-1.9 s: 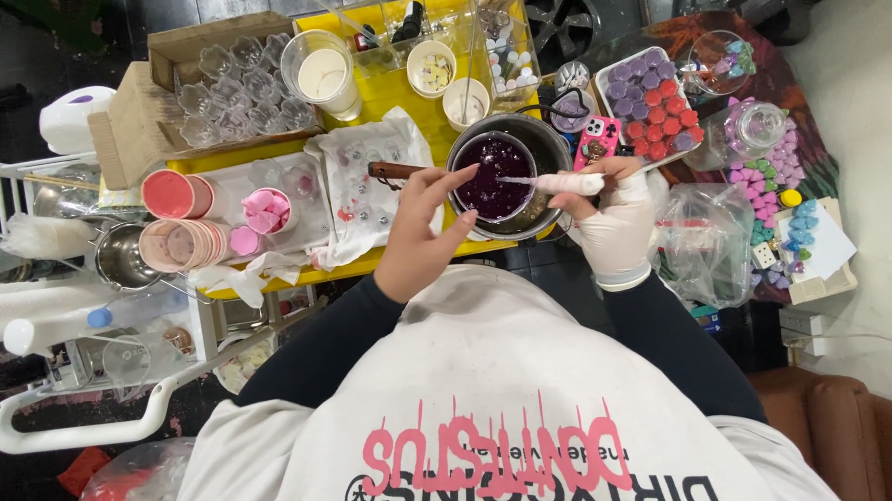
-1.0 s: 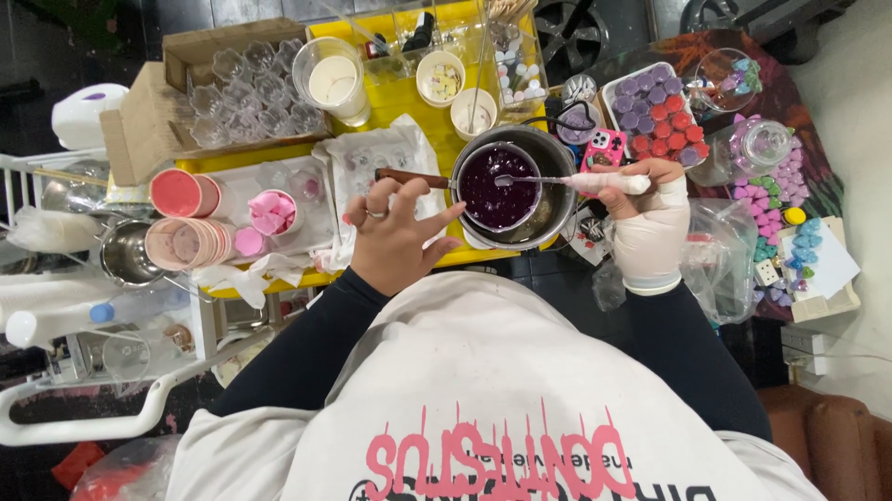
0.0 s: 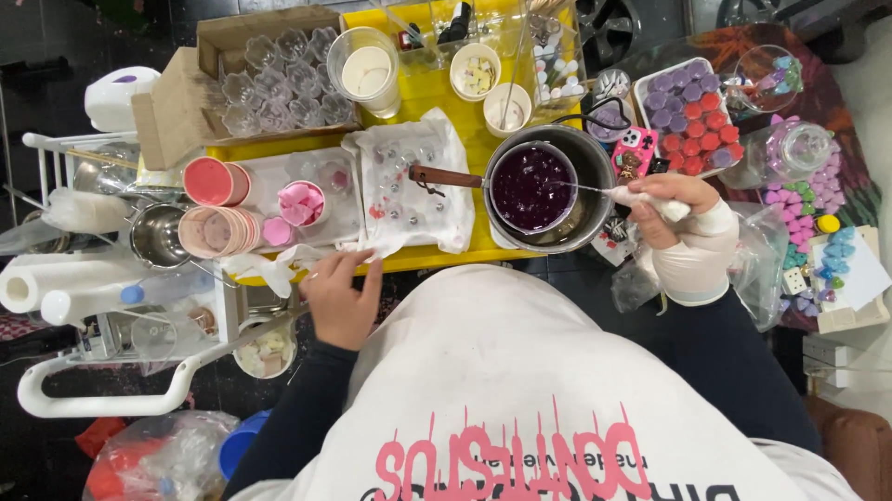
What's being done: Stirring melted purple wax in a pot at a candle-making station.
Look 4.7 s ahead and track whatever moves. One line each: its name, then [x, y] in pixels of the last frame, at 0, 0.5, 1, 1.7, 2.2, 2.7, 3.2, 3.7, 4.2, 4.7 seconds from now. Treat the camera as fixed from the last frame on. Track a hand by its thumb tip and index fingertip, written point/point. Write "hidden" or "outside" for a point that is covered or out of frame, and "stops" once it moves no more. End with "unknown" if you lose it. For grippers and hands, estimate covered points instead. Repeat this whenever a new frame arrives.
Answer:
metal stirring spoon with white wrapped handle: [620, 195] [618, 199] [617, 199] [609, 230] [630, 192] [601, 220] [589, 201] [552, 177] [521, 243] [563, 201]
left hand: [377, 265]/[370, 254] [344, 280]/[326, 264] [353, 264]/[350, 261] [367, 255]/[316, 209] [411, 228]/[384, 193] [473, 191]/[456, 133] [467, 191]/[462, 143] [468, 193]/[465, 150] [468, 190]/[463, 144] [469, 189]/[459, 137]
right hand: [638, 208]/[654, 191] [638, 223]/[662, 202] [637, 214]/[655, 204] [625, 235]/[646, 234] [650, 196]/[666, 190] [603, 222]/[622, 225] [598, 202]/[615, 197] [540, 191]/[552, 171] [529, 288]/[520, 277] [563, 206]/[571, 188]

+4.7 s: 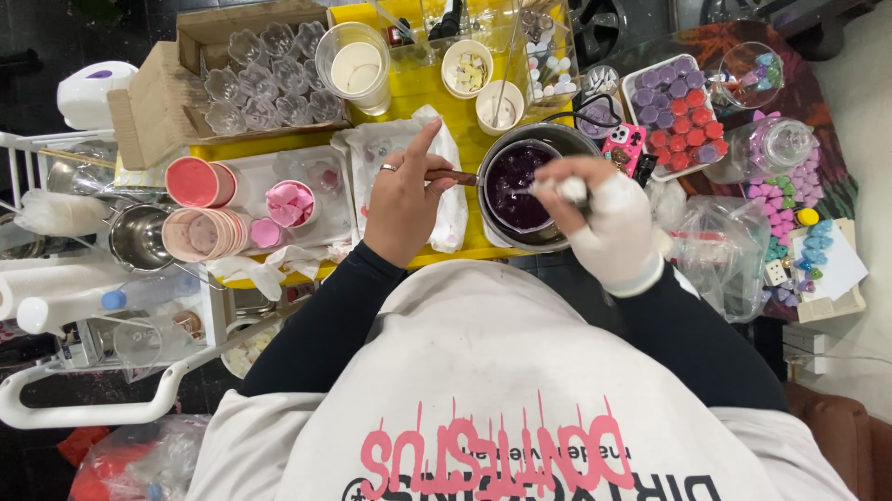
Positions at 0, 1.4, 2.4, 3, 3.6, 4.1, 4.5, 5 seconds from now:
metal stirring spoon with white wrapped handle: [544, 188] [561, 159] [577, 205] [565, 221] [552, 211] [546, 196] [542, 200] [561, 185]
left hand: [453, 179]/[440, 125] [456, 180]/[438, 112] [448, 179]/[438, 116] [450, 180]/[451, 127] [448, 175]/[443, 170] stops
right hand: [544, 193]/[552, 174] [576, 160]/[576, 146] [583, 221]/[590, 213] [570, 232]/[575, 221] [565, 225]/[574, 213] [555, 211]/[569, 190] [549, 212]/[554, 195] [574, 190]/[578, 177]

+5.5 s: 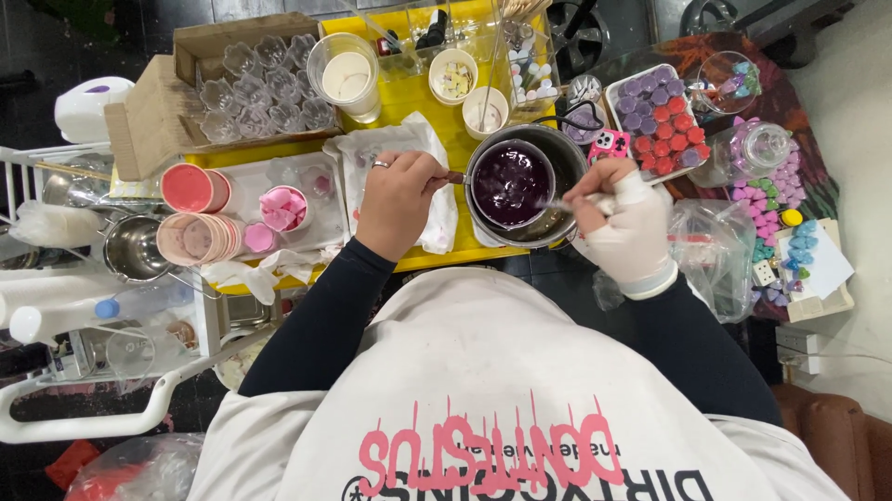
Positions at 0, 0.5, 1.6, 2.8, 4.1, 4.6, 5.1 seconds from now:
metal stirring spoon with white wrapped handle: [569, 206] [554, 219] [565, 199] [523, 225] [583, 197] [585, 176] [569, 173]
right hand: [578, 197]/[585, 182] [560, 214]/[564, 200] [570, 191]/[577, 175] [517, 230]/[530, 217] [601, 205]/[628, 198] [613, 169]/[620, 153] [592, 143]/[595, 126]

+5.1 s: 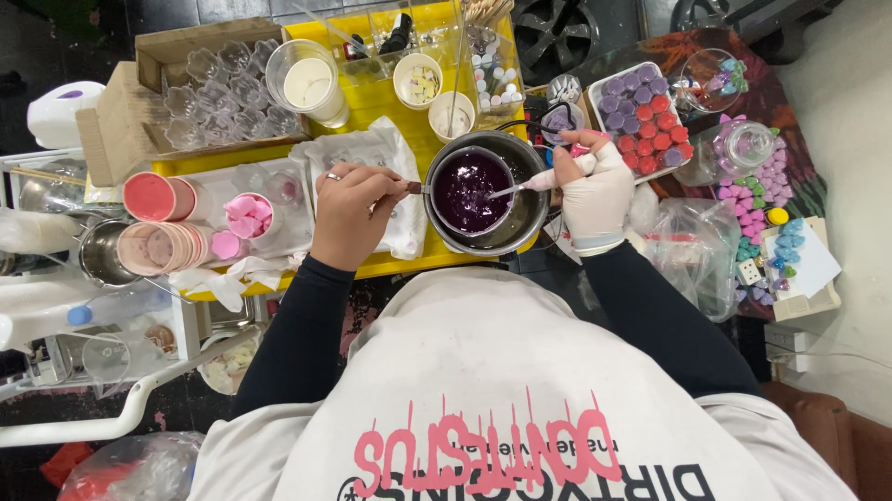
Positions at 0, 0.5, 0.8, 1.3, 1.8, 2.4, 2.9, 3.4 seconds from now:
metal stirring spoon with white wrapped handle: [538, 181] [559, 172] [560, 165] [545, 175] [520, 196] [554, 194] [534, 187] [538, 195]
right hand: [560, 152]/[563, 135] [590, 141]/[589, 126] [594, 133]/[610, 126] [573, 172]/[586, 164] [539, 207]/[558, 202] [577, 201]/[597, 197] [558, 180]/[573, 173] [558, 196]/[575, 192]

